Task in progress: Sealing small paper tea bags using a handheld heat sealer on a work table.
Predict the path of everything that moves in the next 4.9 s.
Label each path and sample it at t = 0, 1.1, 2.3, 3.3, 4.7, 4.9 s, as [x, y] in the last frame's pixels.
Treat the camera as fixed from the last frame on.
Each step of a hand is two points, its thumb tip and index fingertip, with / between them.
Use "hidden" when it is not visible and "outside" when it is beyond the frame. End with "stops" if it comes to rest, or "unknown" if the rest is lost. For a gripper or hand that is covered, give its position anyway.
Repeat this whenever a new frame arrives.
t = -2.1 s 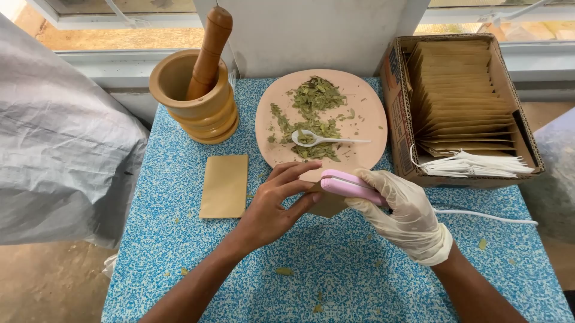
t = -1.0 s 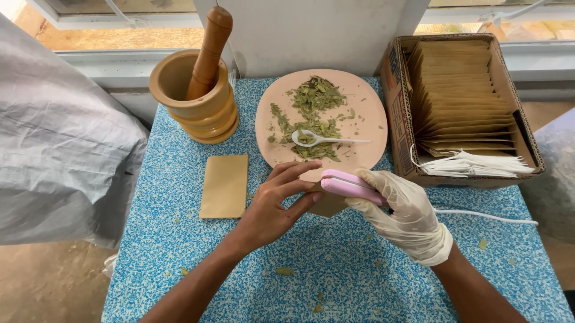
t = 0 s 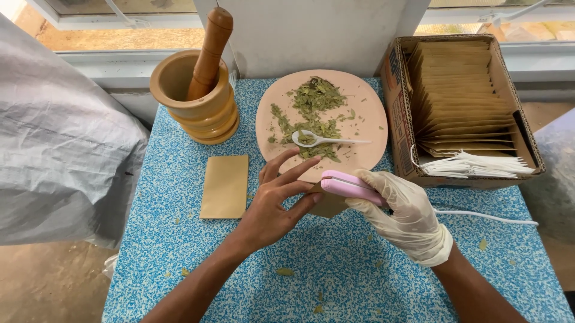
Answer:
pink handheld heat sealer: [358, 188] [354, 192] [354, 192] [463, 222] [491, 243] [491, 243]
brown paper sachet: [327, 201] [325, 207] [325, 207] [319, 190] stops
left hand: [322, 195]/[324, 190] [325, 197]/[324, 193] [324, 199]/[324, 193] [311, 190]/[313, 175] [312, 191]/[313, 181] [314, 187]/[312, 183]
right hand: [350, 197]/[359, 174] [348, 201]/[357, 175] [346, 199]/[352, 175] [442, 232]/[459, 187] [343, 213]/[347, 156] [327, 190]/[342, 154]

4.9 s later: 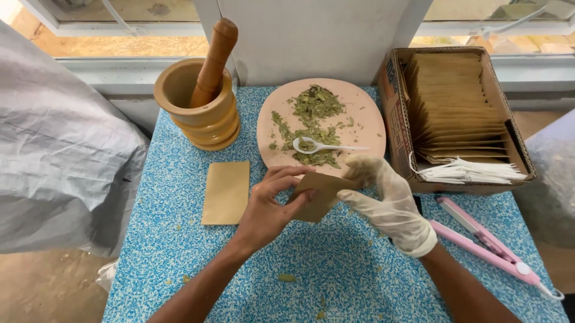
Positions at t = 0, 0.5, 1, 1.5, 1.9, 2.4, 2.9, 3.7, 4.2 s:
brown paper sachet: [321, 196] [326, 201] [325, 201] [349, 201] [386, 178] [445, 137] [532, 74] [521, 68] [531, 67]
left hand: [316, 192]/[314, 188] [319, 200]/[318, 197] [317, 201]/[317, 196] [330, 213]/[332, 197] [364, 181]/[366, 175] [447, 135]/[449, 124] [435, 112]/[434, 105] [471, 117]/[466, 99] [474, 121]/[476, 108]
right hand: [329, 194]/[343, 160] [337, 205]/[342, 183] [335, 205]/[340, 183] [358, 191]/[355, 169] [413, 175]/[397, 127] [451, 139]/[445, 137] [566, 82]/[547, 69] [549, 78]/[542, 64] [555, 80]/[548, 63]

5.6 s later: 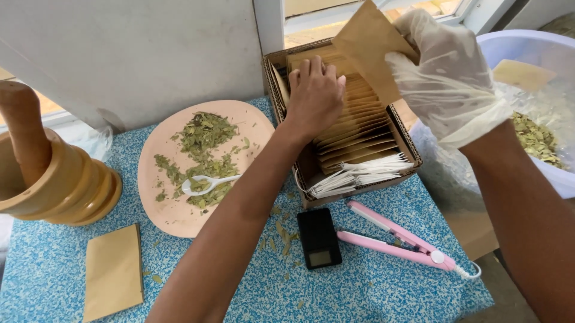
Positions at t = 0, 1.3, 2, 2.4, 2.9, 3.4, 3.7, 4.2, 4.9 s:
brown paper sachet: [374, 49] [315, 60] [315, 60] [314, 58] [314, 57] hidden hidden hidden hidden
left hand: [343, 79]/[333, 85] [343, 98]/[333, 86] [343, 97]/[334, 83] [330, 93]/[327, 77] [334, 92]/[324, 69] [323, 86]/[321, 61] [291, 98]/[293, 76] [330, 181]/[318, 178] [323, 174]/[320, 178]
right hand: [400, 56]/[388, 42] [338, 72]/[322, 81] [336, 71]/[323, 75] [341, 67]/[327, 71] [341, 66]/[329, 67] [337, 68]/[335, 70] [318, 110]/[328, 104] [331, 169]/[324, 160] [331, 177]/[326, 167]

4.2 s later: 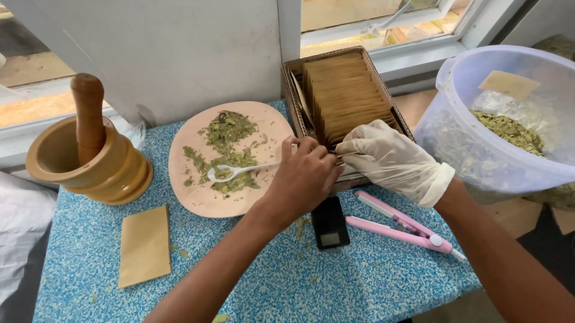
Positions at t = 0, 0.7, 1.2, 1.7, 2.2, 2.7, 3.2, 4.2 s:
white filled tea bag: hidden hidden [339, 160] [334, 155] [288, 172] [238, 218] [243, 227] [246, 224]
left hand: [341, 169]/[330, 168] [335, 162]/[333, 167] [337, 161]/[334, 163] [339, 156]/[339, 150] [289, 169]/[293, 161] [235, 218]/[234, 206] [240, 226]/[242, 220] [238, 223]/[238, 215]
right hand: [343, 158]/[336, 150] [343, 164]/[339, 157] [345, 158]/[347, 157] [346, 149]/[343, 146] [299, 165]/[293, 155] [241, 217]/[232, 210] [249, 227]/[245, 222] [258, 220]/[253, 215]

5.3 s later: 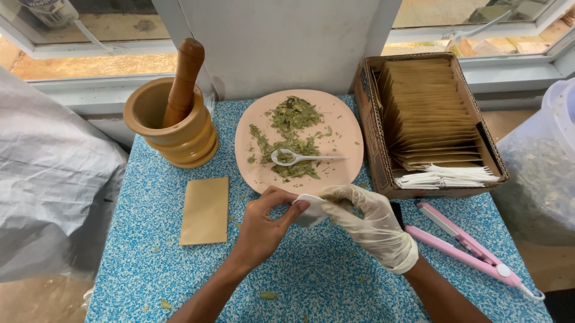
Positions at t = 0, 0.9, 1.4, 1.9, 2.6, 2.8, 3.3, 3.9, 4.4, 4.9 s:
white filled tea bag: [311, 210] [315, 220] [328, 208] [325, 217] [311, 212] [308, 208] [314, 207] [311, 211] [310, 213] [311, 205]
left hand: [304, 206]/[304, 201] [307, 205]/[310, 206] [307, 204]/[310, 200] [317, 216]/[316, 207] [307, 206]/[301, 204] [312, 209]/[299, 179] [307, 206]/[305, 203] [309, 207]/[306, 203] [307, 206]/[304, 203] [306, 202]/[302, 200]
right hand: [324, 209]/[321, 197] [321, 218]/[317, 207] [330, 196]/[328, 188] [321, 207]/[319, 198] [322, 204]/[320, 195] [318, 205]/[316, 196] [322, 201]/[321, 191] [321, 199]/[321, 194] [319, 200]/[321, 194] [300, 225]/[308, 202]

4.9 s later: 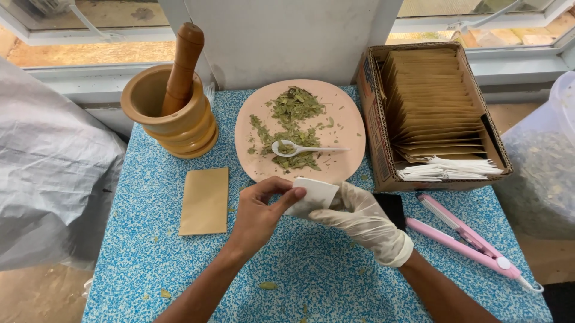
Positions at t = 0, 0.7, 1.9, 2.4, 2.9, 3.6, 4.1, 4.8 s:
pink handheld heat sealer: [464, 240] [464, 240] [464, 240] [464, 240] [464, 240] [453, 234] [453, 232] [345, 185]
left hand: [307, 194]/[303, 192] [310, 197]/[305, 195] [306, 191]/[305, 184] [309, 193]/[306, 189] [309, 195]/[305, 192] [305, 196]/[306, 188] [302, 194]/[303, 188] [298, 189]/[299, 179]
right hand: [301, 217]/[309, 194] [299, 210]/[300, 196] [303, 201]/[305, 190] [299, 201]/[301, 195] [329, 207]/[339, 182] [424, 245]/[452, 202] [431, 246]/[427, 205] [334, 201]/[339, 162]

